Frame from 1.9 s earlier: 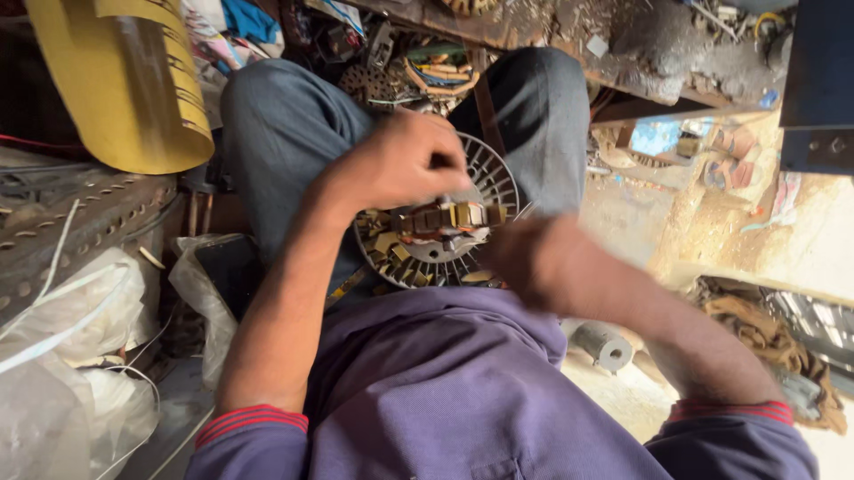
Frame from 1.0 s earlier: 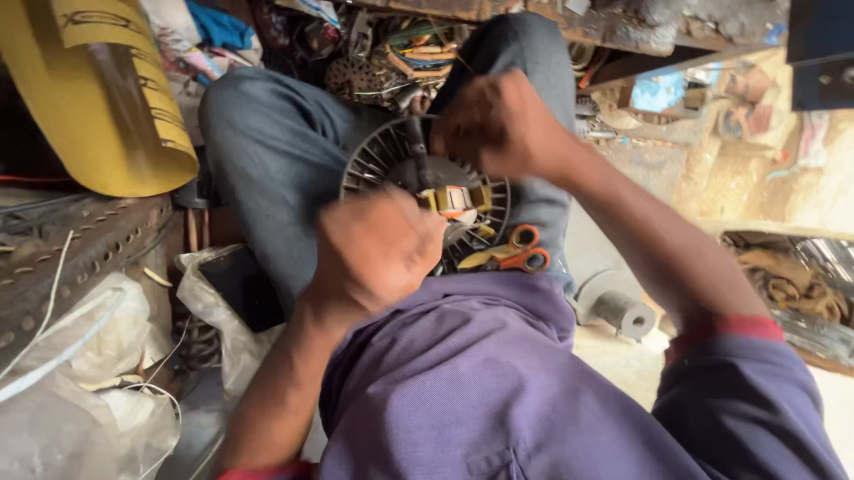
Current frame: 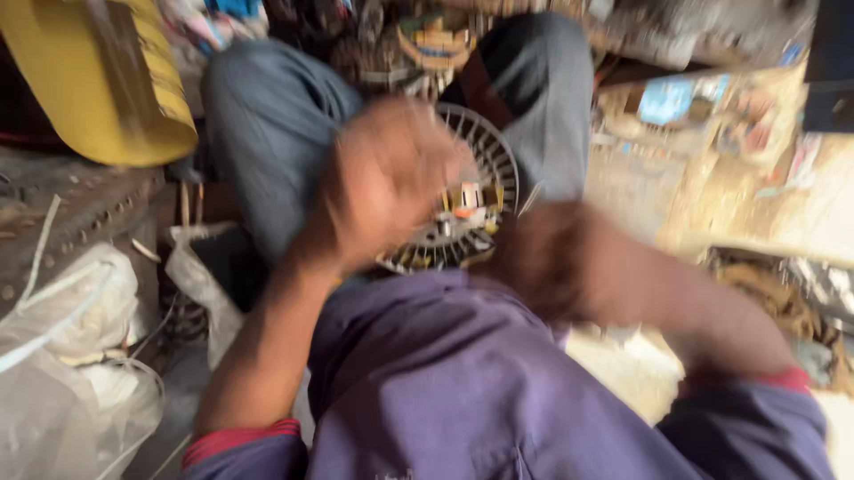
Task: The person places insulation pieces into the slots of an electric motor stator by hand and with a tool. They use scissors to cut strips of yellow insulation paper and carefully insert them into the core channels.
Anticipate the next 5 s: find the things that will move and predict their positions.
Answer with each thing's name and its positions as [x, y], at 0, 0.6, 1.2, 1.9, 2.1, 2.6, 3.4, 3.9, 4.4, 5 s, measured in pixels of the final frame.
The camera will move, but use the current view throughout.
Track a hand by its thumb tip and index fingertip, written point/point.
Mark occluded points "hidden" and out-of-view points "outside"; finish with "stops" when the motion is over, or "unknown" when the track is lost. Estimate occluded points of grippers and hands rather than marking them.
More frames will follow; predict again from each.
thin copper winding wire: [488, 93] [480, 96] [481, 106] [516, 86] hidden hidden hidden [376, 43] hidden hidden
left hand: [457, 199]/[455, 183] [467, 216]/[459, 206] [478, 207]/[481, 191] [453, 231]/[448, 221] [497, 215]/[493, 186] [459, 215]/[464, 199] [490, 208]/[494, 191] [425, 150]/[420, 144] [464, 145]/[448, 130] [482, 152]/[468, 139]
right hand: [511, 266]/[508, 257] [527, 296]/[538, 281] [519, 327]/[495, 307] [567, 28]/[572, 16] [621, 92]/[682, 11] [484, 222]/[492, 205] [481, 177]/[459, 167] [493, 294]/[462, 269] [507, 167]/[496, 150] [523, 187]/[508, 165]

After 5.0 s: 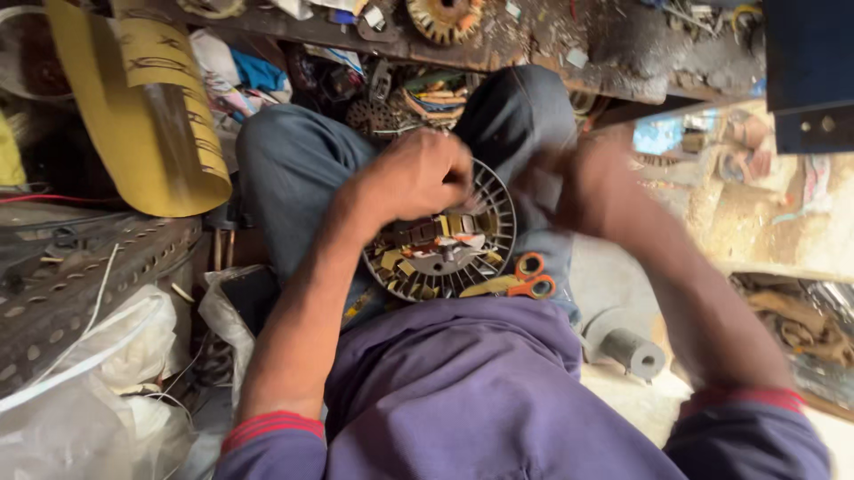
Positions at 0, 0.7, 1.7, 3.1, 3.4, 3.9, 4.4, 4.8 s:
thin copper winding wire: hidden [473, 185] [492, 177] [499, 112] [500, 157] [489, 101] [521, 149] [459, 198]
left hand: [483, 185]/[471, 174] [476, 193]/[473, 183] [467, 252]/[463, 250] [482, 247]/[476, 240] [493, 173]/[477, 160] [469, 256]/[470, 249] [479, 153]/[482, 145] [474, 220]/[477, 211]
right hand: [528, 216]/[512, 197] [509, 276]/[498, 265] [503, 177]/[526, 163] [499, 203]/[487, 193] [524, 136]/[529, 129] [487, 209]/[491, 196] [527, 202]/[517, 197] [513, 336]/[503, 326]

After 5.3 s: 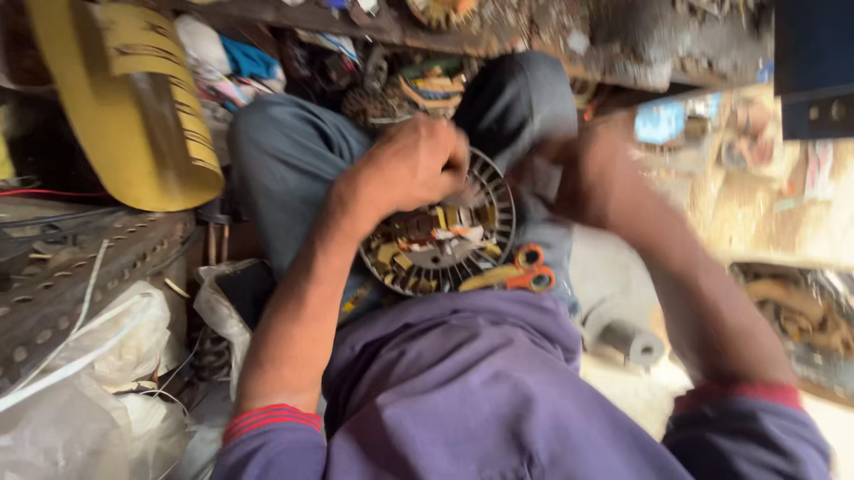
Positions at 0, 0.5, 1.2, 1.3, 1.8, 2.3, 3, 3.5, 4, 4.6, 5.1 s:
thin copper winding wire: hidden hidden hidden [392, 74] [479, 196] [471, 168] [458, 126] [470, 151] [500, 71] [491, 94] [485, 111]
left hand: [472, 188]/[463, 173] [468, 192]/[445, 188] [462, 179]/[447, 168] [458, 184]/[448, 176] [462, 195]/[450, 184] [465, 185]/[446, 177] [456, 187]/[445, 176] [455, 184]/[441, 177] [469, 190]/[451, 188] [481, 198]/[464, 191] [465, 225]/[454, 219]
right hand: [516, 202]/[508, 181] [478, 146]/[480, 133] [504, 207]/[499, 192] [516, 290]/[497, 268] [506, 238]/[490, 219] [497, 160]/[507, 157] [495, 248]/[489, 239] [492, 165]/[491, 153] [498, 156]/[490, 151] [504, 156]/[506, 149] [479, 170]/[472, 161]

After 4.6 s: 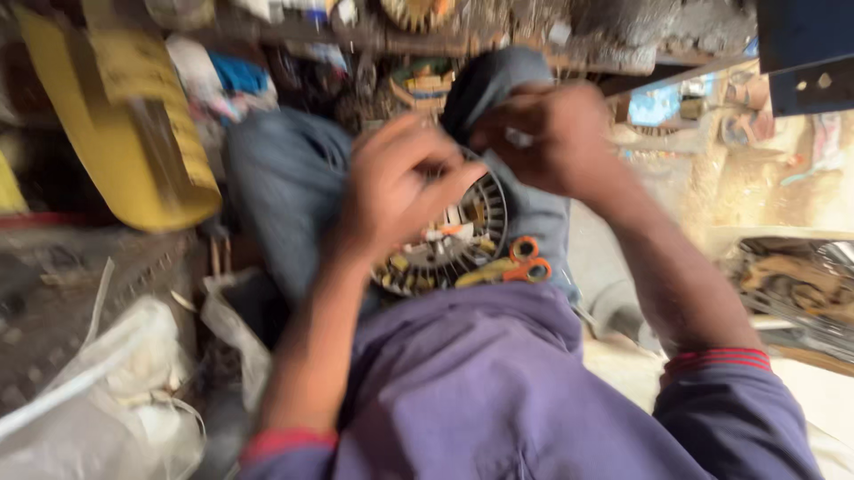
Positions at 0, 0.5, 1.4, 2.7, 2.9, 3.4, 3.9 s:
thin copper winding wire: [475, 85] [470, 102] hidden [459, 104] [459, 101] [459, 94] [454, 112]
left hand: [467, 189]/[449, 183] [449, 217]/[439, 211] [439, 202]/[433, 190] [448, 241]/[441, 237] [450, 179]/[432, 176] [450, 204]/[439, 201] [469, 260]/[469, 236]
right hand: [491, 147]/[493, 139] [467, 162]/[459, 153] [494, 268]/[489, 260] [474, 205]/[457, 197] [469, 142]/[471, 132] [462, 154]/[456, 145] [486, 217]/[487, 208]

